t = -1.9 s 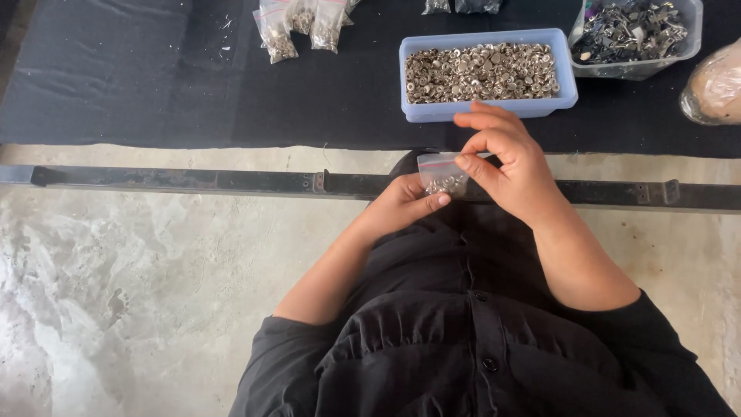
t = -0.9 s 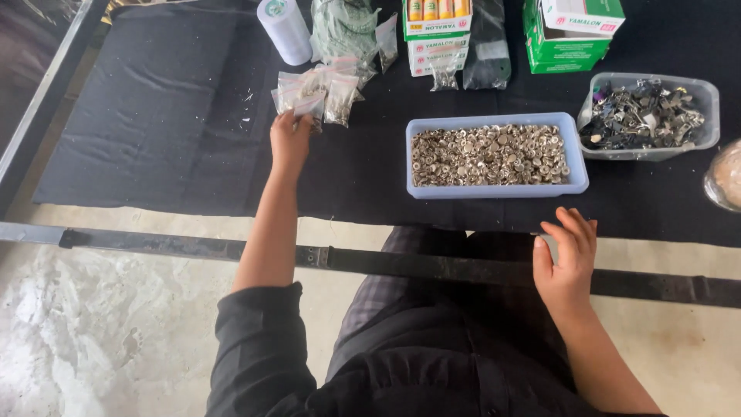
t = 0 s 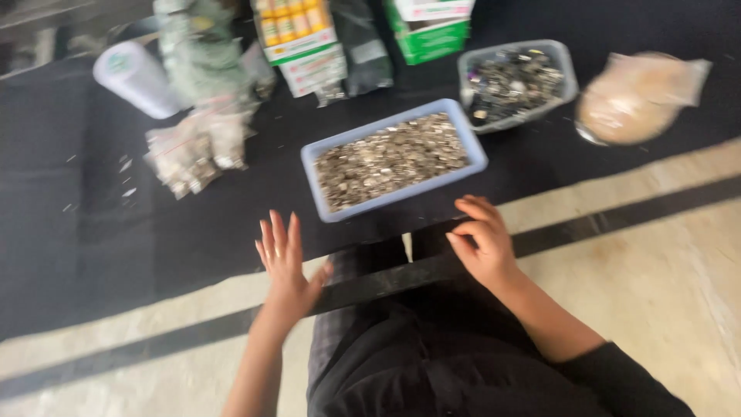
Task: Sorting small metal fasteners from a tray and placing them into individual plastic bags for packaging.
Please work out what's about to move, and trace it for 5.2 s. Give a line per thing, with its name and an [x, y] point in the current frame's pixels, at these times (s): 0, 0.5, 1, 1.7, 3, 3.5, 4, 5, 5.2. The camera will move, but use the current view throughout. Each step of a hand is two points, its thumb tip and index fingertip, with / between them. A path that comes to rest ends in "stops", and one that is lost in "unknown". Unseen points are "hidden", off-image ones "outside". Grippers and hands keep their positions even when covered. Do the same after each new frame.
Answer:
clear zip bag with red seal line: [658, 79] [658, 79] [641, 85] [432, 244] [414, 314] [415, 331] [404, 324] [376, 313] [374, 313]
left hand: [334, 268]/[294, 217] [363, 278]/[334, 238] [362, 277]/[335, 238] [395, 267]/[405, 222] [425, 317]/[422, 285] [433, 359]/[438, 319] [424, 340]/[434, 309] [376, 308]/[400, 281] [374, 309]/[399, 281]
right hand: [447, 232]/[455, 232] [721, 104]/[723, 96] [682, 82]/[682, 84] [464, 232]/[462, 227] [411, 329]/[410, 316] [430, 350]/[442, 351] [413, 344]/[446, 336] [351, 190]/[356, 185] [380, 171]/[385, 171]

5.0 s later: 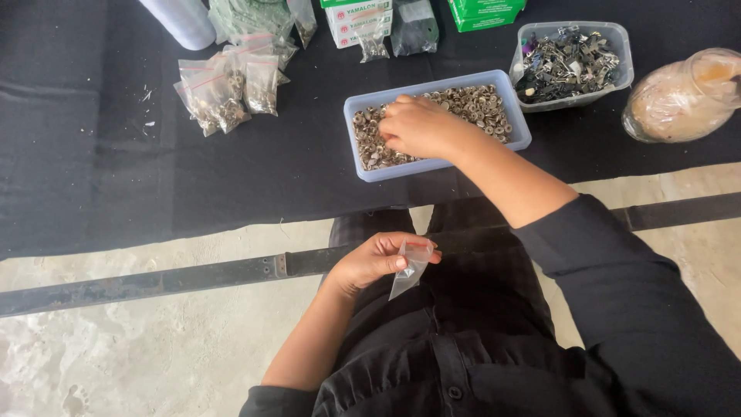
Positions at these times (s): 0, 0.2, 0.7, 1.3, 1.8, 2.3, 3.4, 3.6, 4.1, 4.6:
clear zip bag with red seal line: [409, 268] [408, 268] [410, 269] [374, 124] [397, 107] [404, 112] [413, 112] stops
handful of metal snap fasteners: hidden hidden hidden [454, 113] [457, 105] [461, 104] [445, 83] stops
left hand: [410, 263]/[433, 241] [408, 263]/[432, 241] [409, 266]/[435, 244] [380, 119]/[373, 93] [418, 121]/[395, 93] [423, 126]/[403, 94] [423, 126]/[411, 98] stops
right hand: [389, 146]/[393, 143] [424, 130]/[427, 131] [436, 153]/[428, 118] [449, 119]/[444, 102] [458, 104]/[451, 88] [460, 97]/[455, 88] [441, 93]/[433, 86] stops

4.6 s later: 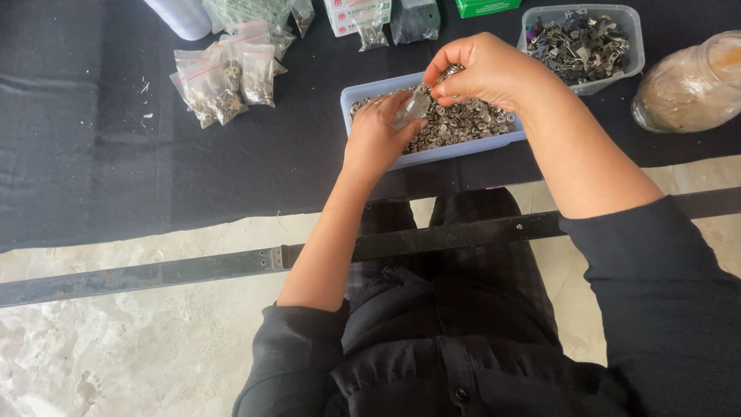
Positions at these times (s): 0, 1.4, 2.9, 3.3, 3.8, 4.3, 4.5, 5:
handful of metal snap fasteners: [443, 76] [436, 78] [425, 91] [424, 92] [415, 93] hidden hidden hidden
right hand: [438, 92]/[428, 85] [429, 89]/[421, 77] [432, 99]/[405, 91] [438, 89]/[404, 90] [406, 63]/[387, 62] [441, 128]/[427, 96] [442, 137]/[429, 116] [464, 99]/[457, 88]

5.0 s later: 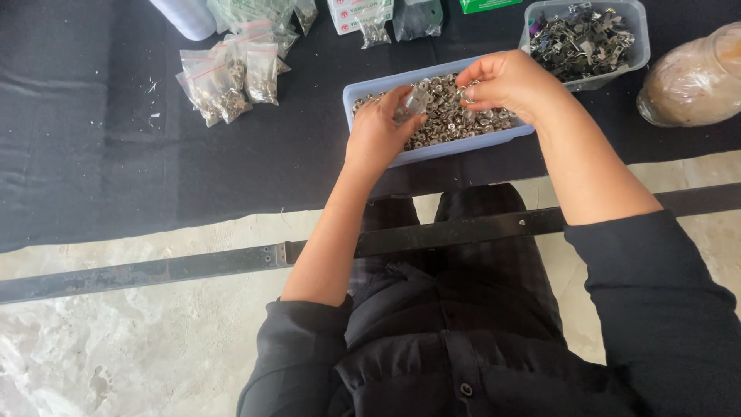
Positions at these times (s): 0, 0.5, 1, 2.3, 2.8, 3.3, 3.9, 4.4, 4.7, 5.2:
clear zip bag with red seal line: [410, 105] [410, 106] [413, 103] [369, 102] [393, 179] [390, 204] [389, 205] [292, 169] [241, 103] [242, 100]
handful of metal snap fasteners: [468, 93] [456, 78] [434, 76] hidden hidden hidden hidden hidden hidden hidden
left hand: [422, 117]/[409, 90] [421, 118]/[409, 90] [422, 117]/[409, 91] [349, 87]/[369, 69] [370, 154]/[391, 125] [412, 233]/[409, 221] [406, 239]/[402, 217] [288, 171]/[296, 173] [244, 103]/[258, 101] [274, 133]/[231, 100]
right hand: [466, 95]/[459, 84] [453, 78]/[449, 70] [432, 85]/[422, 80] [461, 106]/[451, 98] [406, 158]/[406, 148] [393, 194]/[404, 192] [391, 195]/[404, 194] [490, 178]/[491, 164] [525, 191]/[524, 182] [523, 190]/[519, 184]

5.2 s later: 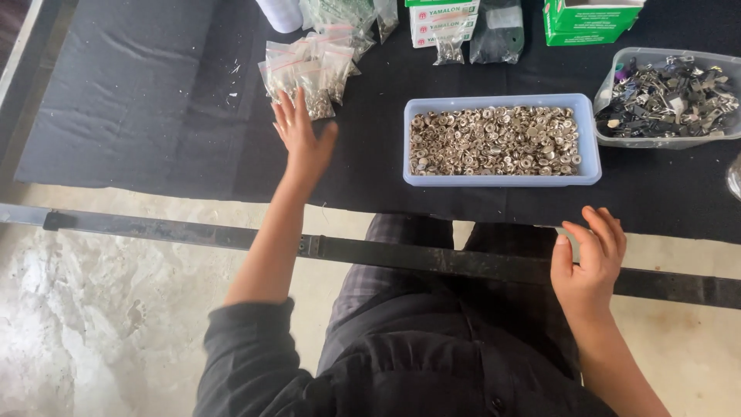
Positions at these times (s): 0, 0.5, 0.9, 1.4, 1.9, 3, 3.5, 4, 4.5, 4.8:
yellowish small zip bag: hidden hidden outside outside outside [498, 240] [475, 246] [468, 261] [460, 292] [467, 314]
left hand: [333, 126]/[301, 89] [404, 232]/[393, 188] [402, 232]/[394, 194] [404, 231]/[395, 194] [403, 228]/[394, 191] [454, 216]/[463, 215] [440, 220]/[443, 225] [466, 305]/[476, 223] [480, 330]/[482, 274] [474, 350]/[483, 304]
right hand: [569, 234]/[566, 227] [589, 236]/[597, 238] outside outside outside [541, 236]/[536, 231] [493, 257]/[490, 262] [484, 266]/[468, 272] [481, 313]/[469, 287] [476, 337]/[462, 314]

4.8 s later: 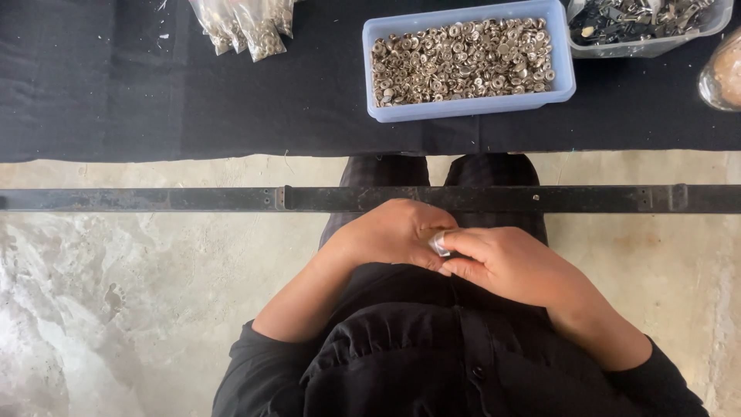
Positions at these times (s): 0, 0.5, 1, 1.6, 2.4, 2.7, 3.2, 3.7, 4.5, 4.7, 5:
yellowish small zip bag: [440, 243] [417, 209] [382, 200] [384, 198] [427, 30] [439, 43] [450, 35] [452, 45] stops
handful of metal snap fasteners: hidden hidden hidden [499, 70] [514, 47] [512, 49] [508, 48] outside [486, 1] stops
left hand: [450, 279]/[457, 234] [427, 233]/[442, 204] [382, 199]/[405, 182] [385, 200]/[406, 184] [450, 52]/[435, 27] [457, 70]/[437, 36] [473, 55]/[456, 24] [471, 69]/[455, 35] stops
right hand: [451, 267]/[436, 246] [471, 204]/[451, 179] [413, 92]/[402, 86] [500, 79]/[492, 58] [515, 45]/[510, 26] [519, 27]/[510, 24] [510, 52]/[507, 32] [502, 7]/outside [476, 19]/[465, 11] stops

